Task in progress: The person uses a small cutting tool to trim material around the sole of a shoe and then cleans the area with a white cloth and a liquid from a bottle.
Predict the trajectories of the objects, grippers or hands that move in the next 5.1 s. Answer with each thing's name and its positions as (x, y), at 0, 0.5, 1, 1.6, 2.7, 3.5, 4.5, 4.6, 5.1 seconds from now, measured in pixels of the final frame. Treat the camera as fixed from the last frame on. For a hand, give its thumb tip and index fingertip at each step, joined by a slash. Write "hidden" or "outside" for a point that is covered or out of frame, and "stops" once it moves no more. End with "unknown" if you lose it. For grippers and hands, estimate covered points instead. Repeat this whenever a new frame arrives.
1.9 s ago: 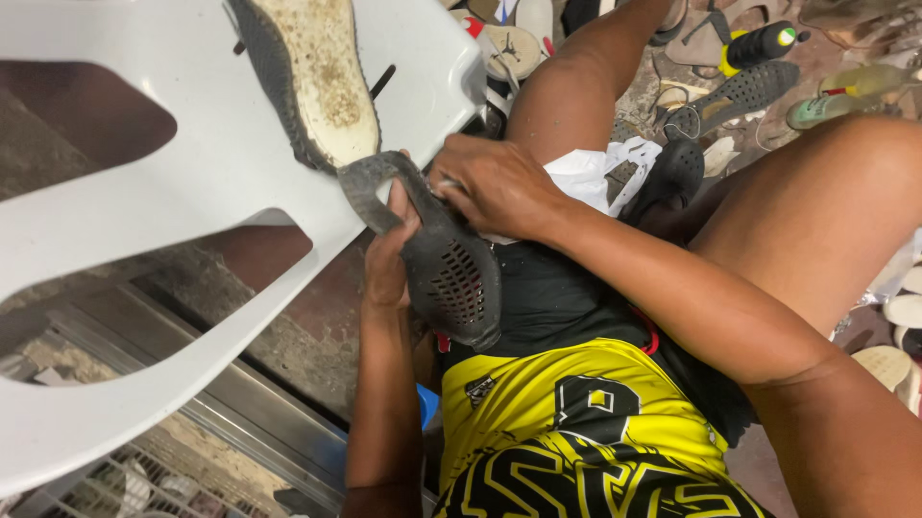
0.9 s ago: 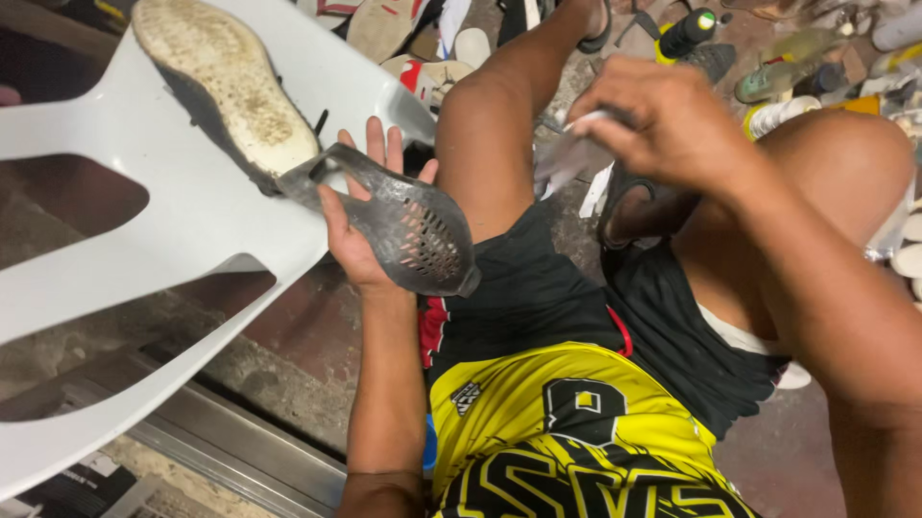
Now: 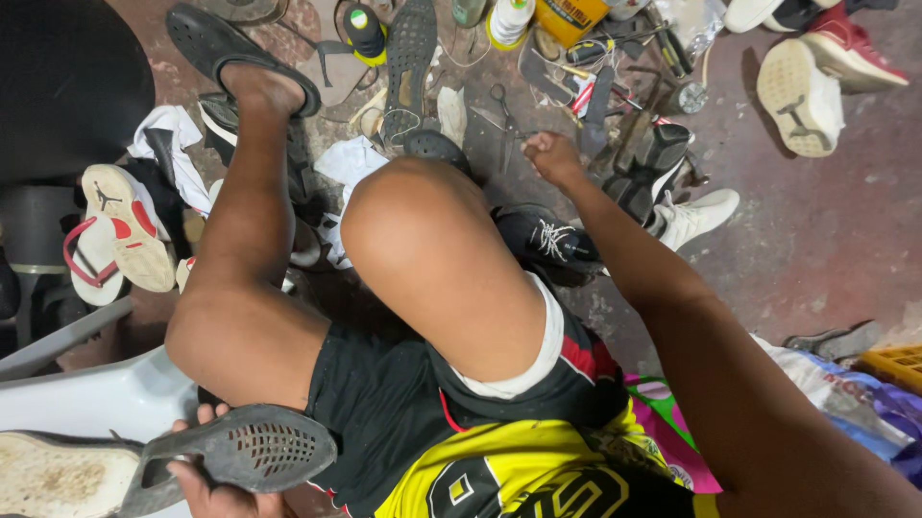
black perforated rubber shoe sole: (242, 450) (247, 426) (238, 406) (256, 421) (269, 438) (251, 463) (256, 460) (256, 461) (266, 464)
metal scissors: (503, 115) hidden hidden hidden (214, 413) (192, 439) (198, 436) (202, 430) (210, 432)
left hand: (170, 475)/(177, 428) (174, 426)/(182, 402) (195, 404)/(175, 380) (209, 406)/(216, 397) (225, 418)/(235, 412) (200, 452)/(214, 418) (211, 446)/(223, 426) (213, 446)/(224, 428) (220, 443)/(228, 428)
right hand: (515, 142)/(518, 143) (499, 129)/(516, 111) (539, 82)/(555, 61) (289, 244)/(294, 204) (244, 397)/(229, 370) (244, 446)/(213, 403) (261, 436)/(216, 391) (266, 435)/(216, 389) (268, 440)/(215, 400)

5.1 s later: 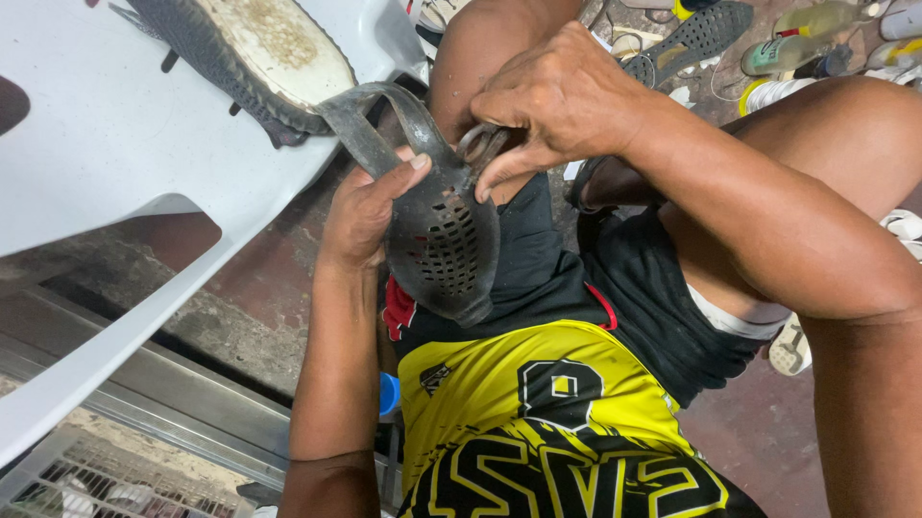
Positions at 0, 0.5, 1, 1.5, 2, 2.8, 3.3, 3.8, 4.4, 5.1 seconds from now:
black perforated rubber shoe sole: (435, 219) (428, 224) (418, 213) (416, 207) (415, 208) (416, 222) (422, 220) (418, 223) (427, 222) (431, 215)
metal scissors: (490, 140) (482, 157) (523, 142) (463, 147) (467, 154) (471, 166) (468, 168) (475, 168) (477, 163) (492, 160)
left hand: (421, 162)/(430, 156) (416, 168)/(436, 153) (390, 143)/(414, 122) (402, 159)/(421, 140) (401, 161)/(419, 146) (413, 166)/(422, 150) (415, 160)/(426, 146) (415, 159)/(426, 147) (419, 155)/(436, 142) (417, 155)/(443, 145)
right hand: (489, 197)/(492, 118) (481, 209)/(484, 142) (528, 196)/(536, 141) (475, 209)/(465, 127) (474, 209)/(472, 135) (482, 225)/(490, 146) (488, 220)/(490, 142) (489, 225)/(488, 148) (493, 215)/(487, 136) (500, 213)/(521, 138)

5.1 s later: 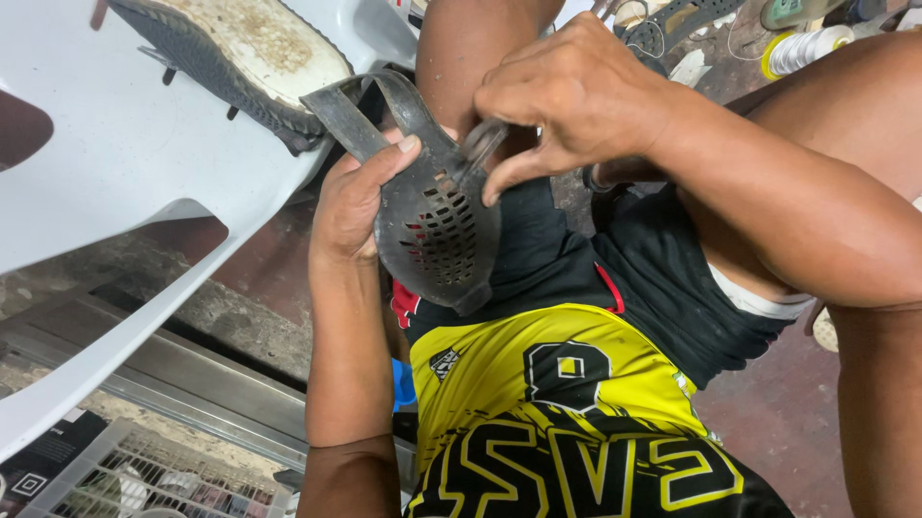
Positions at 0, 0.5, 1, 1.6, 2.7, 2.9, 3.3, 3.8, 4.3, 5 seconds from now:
black perforated rubber shoe sole: (429, 206) (406, 183) (463, 171) (466, 177) (457, 207) (459, 210) (448, 176) (452, 183) (470, 197) (473, 205)
metal scissors: (483, 144) (486, 164) (523, 99) (513, 117) (467, 126) (468, 130) (479, 100) (490, 111) (481, 114) (496, 134)
left hand: (408, 145)/(436, 132) (387, 132)/(411, 113) (441, 122)/(451, 106) (448, 126)/(452, 111) (435, 184)/(451, 150) (434, 182)/(447, 156) (422, 158)/(437, 132) (408, 148)/(420, 120) (435, 147)/(449, 148) (445, 150)/(465, 146)
right hand: (496, 198)/(510, 118) (485, 196)/(493, 143) (530, 114)/(547, 83) (523, 129)/(532, 104) (472, 170)/(489, 108) (472, 163)/(475, 108) (483, 154)/(500, 94) (489, 158)/(470, 111) (497, 122)/(497, 93) (503, 151)/(514, 120)

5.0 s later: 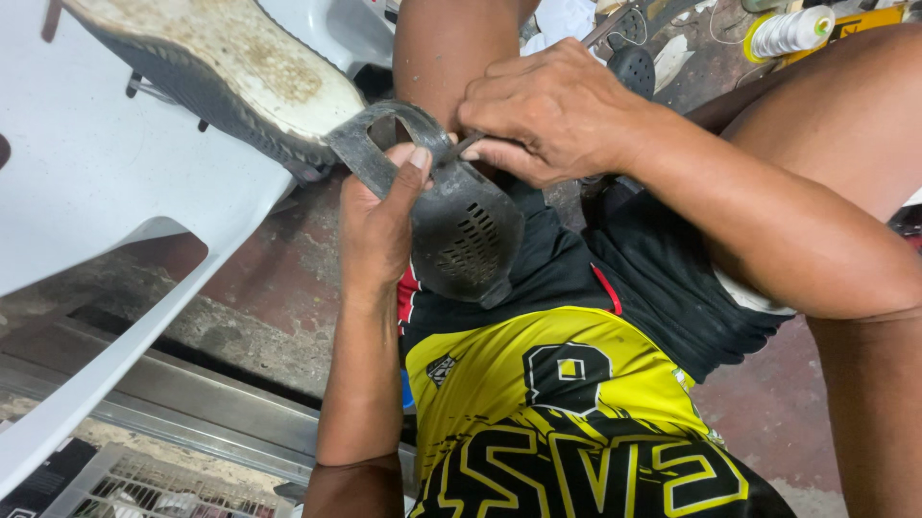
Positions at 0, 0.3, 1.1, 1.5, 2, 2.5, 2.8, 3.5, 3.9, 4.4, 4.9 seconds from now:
black perforated rubber shoe sole: (451, 213) (446, 222) (434, 229) (432, 227) (436, 233) (432, 227) (431, 231) (443, 222) (433, 228) (434, 189) (490, 173)
metal scissors: (470, 142) (482, 166) (474, 168) (475, 170) (488, 165) (469, 151) (471, 159) (481, 160) (475, 173) (506, 160) (517, 158)
left hand: (420, 160)/(441, 155) (414, 158)/(432, 156) (428, 158)/(439, 168) (431, 164)/(438, 169) (418, 158)/(438, 151) (411, 152)/(421, 148) (415, 152)/(439, 145) (426, 154)/(449, 148) (417, 147)/(436, 145) (387, 127)/(401, 115) (476, 154)/(459, 106)
right hand: (478, 159)/(488, 128) (492, 180)/(489, 149) (489, 232)/(488, 152) (488, 227)/(491, 151) (490, 227)/(497, 151) (477, 219)/(487, 139) (473, 218)/(479, 144) (495, 224)/(492, 143) (478, 214)/(481, 146) (511, 217)/(524, 157) (538, 171)/(536, 145)

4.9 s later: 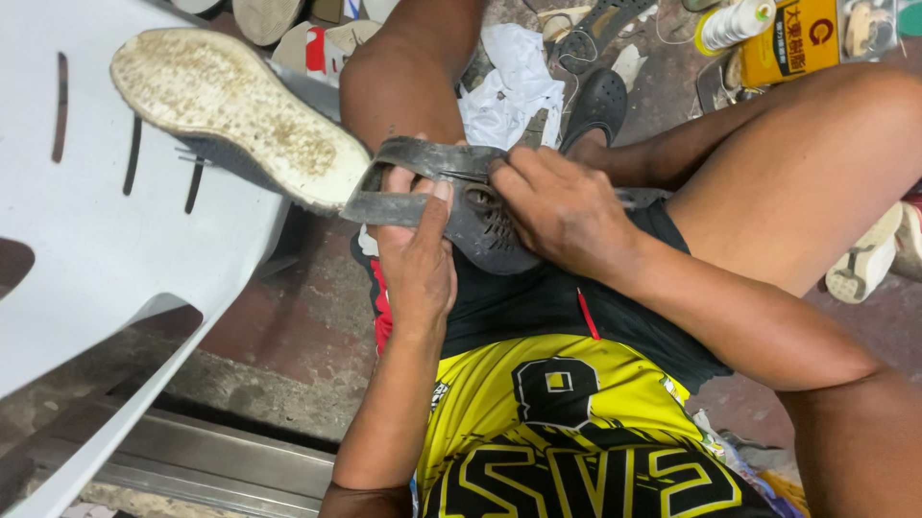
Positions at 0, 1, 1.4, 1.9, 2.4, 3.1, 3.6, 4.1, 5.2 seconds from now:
black perforated rubber shoe sole: (464, 204) (443, 182) (459, 180) (448, 168) (433, 171) (444, 163) (444, 159) (456, 165) (453, 162)
metal scissors: (487, 187) (468, 161) (515, 159) (471, 169) (454, 146) (471, 156) (474, 138) (497, 113) (487, 187)
left hand: (447, 189)/(425, 145) (450, 178)/(437, 137) (439, 170)/(431, 129) (450, 169)/(442, 124) (450, 170)/(441, 126) (451, 167)/(447, 116) (450, 161)/(451, 118) (448, 172)/(447, 125) (419, 171)/(442, 116)
right hand: (509, 196)/(502, 173) (495, 168)/(495, 157) (526, 153)/(525, 134) (496, 179)/(497, 169) (473, 163)/(482, 152) (493, 168)/(497, 156) (495, 160)/(496, 141) (514, 134)/(518, 110) (514, 191)/(517, 186)

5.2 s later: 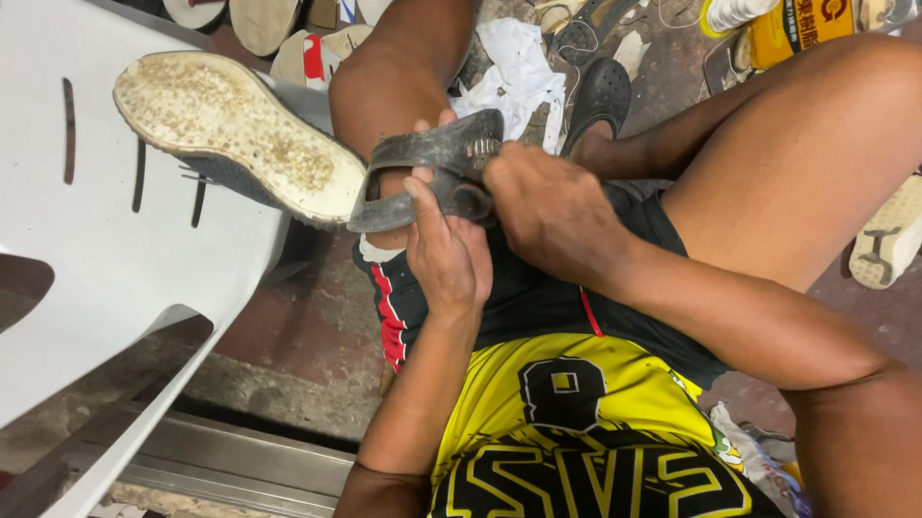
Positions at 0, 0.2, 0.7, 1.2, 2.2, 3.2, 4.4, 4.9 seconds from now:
black perforated rubber shoe sole: (439, 170) (437, 165) (445, 180) (455, 189) (449, 186) (412, 186) stops
metal scissors: (473, 193) (457, 185) (489, 165) (535, 103) (520, 117) (432, 176) (444, 129) (440, 173)
left hand: (404, 182)/(426, 125) (404, 184)/(426, 127) (417, 183)/(434, 132) (419, 193)/(410, 138) (401, 186)/(423, 137) (427, 183)/(422, 137) (441, 186)/(433, 140) (435, 183)/(428, 137)
right hand: (501, 194)/(502, 190) (485, 188)/(487, 180) (507, 176)/(509, 152) (514, 124)/(519, 101) (523, 141)/(529, 107) (455, 186)/(457, 170) (455, 151)/(462, 128) (463, 186)/(465, 169)

